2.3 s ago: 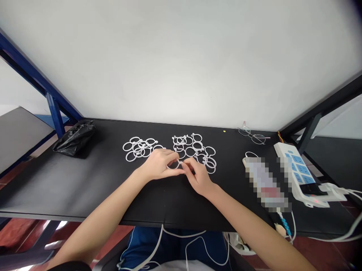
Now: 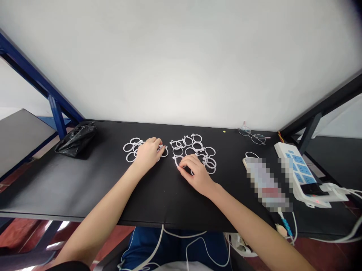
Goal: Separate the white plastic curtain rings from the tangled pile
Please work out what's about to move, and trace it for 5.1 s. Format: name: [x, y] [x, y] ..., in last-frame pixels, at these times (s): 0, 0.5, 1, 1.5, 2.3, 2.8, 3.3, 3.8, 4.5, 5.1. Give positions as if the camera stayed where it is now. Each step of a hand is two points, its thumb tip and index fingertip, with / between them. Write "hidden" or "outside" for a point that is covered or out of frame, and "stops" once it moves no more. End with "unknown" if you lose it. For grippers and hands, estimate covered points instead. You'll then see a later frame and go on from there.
white plastic curtain ring: [179, 161] [182, 153] [182, 154] [183, 156] [189, 156] [187, 154] [187, 159] [182, 168] [180, 168] [174, 153]
left hand: [164, 145]/[161, 147] [184, 155]/[188, 150] [184, 156]/[187, 153] [185, 158]/[191, 154] [178, 152]/[178, 145] [185, 163]/[186, 153] [192, 174]/[192, 151] [191, 175]/[188, 165] [181, 166]/[174, 172] [180, 154]/[177, 151]
right hand: [180, 167]/[180, 170] [186, 162]/[183, 163] [186, 162]/[184, 162] [187, 162]/[186, 158] [187, 160]/[187, 160] [189, 158]/[187, 159] [188, 161]/[188, 162] [188, 167]/[188, 168] [186, 167]/[190, 176] [187, 161]/[188, 165]

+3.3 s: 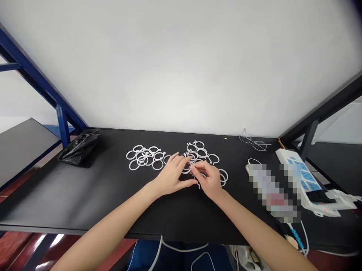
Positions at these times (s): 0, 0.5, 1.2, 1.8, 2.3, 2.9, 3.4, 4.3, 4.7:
white plastic curtain ring: [191, 166] [186, 176] [185, 175] [178, 161] [172, 159] hidden hidden [166, 160] [166, 160]
left hand: [196, 182]/[195, 158] [195, 183]/[191, 173] [185, 173]/[178, 180] [183, 161]/[180, 158] [176, 158]/[179, 154] [174, 159]/[176, 156] [183, 166]/[189, 159] [190, 173]/[192, 162] [187, 163]/[191, 157]
right hand: [192, 168]/[192, 170] [192, 174]/[192, 176] [190, 175]/[194, 184] [191, 168]/[192, 172] [185, 176]/[186, 178] [194, 166]/[191, 167] [192, 166]/[190, 168] [190, 173]/[186, 173] [199, 163]/[193, 159]

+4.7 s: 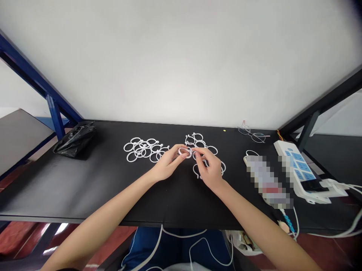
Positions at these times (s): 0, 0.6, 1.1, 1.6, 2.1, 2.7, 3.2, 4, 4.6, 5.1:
white plastic curtain ring: [184, 152] [187, 154] [182, 154] [182, 156] [181, 156] [181, 156] [180, 154] [168, 152] hidden hidden
left hand: [186, 154]/[189, 149] [182, 149]/[193, 152] [187, 155]/[189, 159] [186, 155]/[187, 162] [187, 154]/[186, 162] [187, 156]/[186, 163] [187, 155]/[184, 158] [174, 154]/[170, 149] [184, 155]/[187, 150] [184, 157]/[188, 152]
right hand: [198, 155]/[191, 151] [194, 153]/[194, 156] [193, 155]/[191, 160] [192, 159]/[192, 168] [192, 158]/[192, 167] [192, 159]/[196, 170] [192, 157]/[194, 167] [187, 165]/[187, 169] [188, 163]/[186, 164] [187, 165]/[185, 167]

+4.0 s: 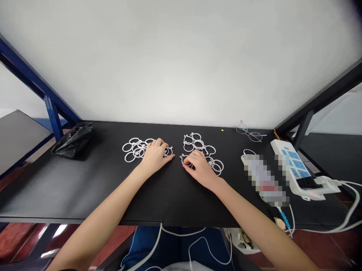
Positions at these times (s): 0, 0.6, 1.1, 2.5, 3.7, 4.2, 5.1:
left hand: [172, 154]/[168, 149] [182, 155]/[185, 149] [182, 156]/[186, 152] [183, 158]/[185, 158] [186, 166]/[191, 157] [188, 168]/[188, 160] [189, 166]/[190, 157]
right hand: [185, 164]/[185, 168] [186, 162]/[184, 163] [185, 164]/[183, 166] [184, 161]/[184, 151] [187, 161]/[189, 161] stops

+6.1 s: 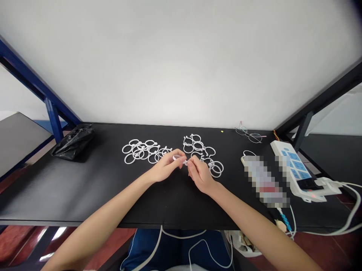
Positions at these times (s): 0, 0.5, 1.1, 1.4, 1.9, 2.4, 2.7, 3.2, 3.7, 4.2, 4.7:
white plastic curtain ring: [179, 159] [179, 159] [181, 160] [182, 161] [175, 154] [169, 155] [170, 157] [171, 158] hidden hidden hidden
left hand: [185, 156]/[186, 161] [186, 158]/[186, 162] [185, 156]/[188, 162] [185, 155]/[188, 163] [180, 151]/[180, 150] [176, 158]/[170, 152] [176, 159]/[170, 152] [179, 160]/[177, 153] [184, 166]/[185, 159] [186, 171]/[189, 164] [184, 165]/[187, 161]
right hand: [189, 163]/[187, 169] [190, 161]/[189, 169] [191, 160]/[190, 167] [191, 160]/[191, 168] [192, 158]/[188, 162] [185, 163]/[182, 161] [187, 163]/[183, 161] [187, 162]/[185, 162] stops

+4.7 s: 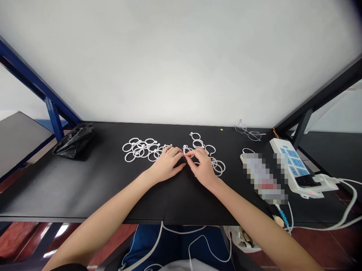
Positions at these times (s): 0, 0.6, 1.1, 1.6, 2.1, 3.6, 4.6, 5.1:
white plastic curtain ring: [186, 151] [186, 150] [185, 152] [186, 151] [184, 150] [178, 159] [171, 155] [172, 156]
left hand: [184, 163]/[186, 159] [183, 160]/[186, 156] [183, 158]/[184, 158] [183, 158]/[186, 158] [183, 159]/[186, 160] [180, 156]/[179, 159] [178, 158]/[170, 153] [179, 157]/[171, 151]
right hand: [188, 156]/[186, 158] [189, 157]/[185, 158] [189, 158]/[184, 156] [191, 158]/[187, 158] [194, 153]/[191, 143] [187, 160]/[188, 165] [189, 159]/[187, 161] [189, 158]/[187, 160]

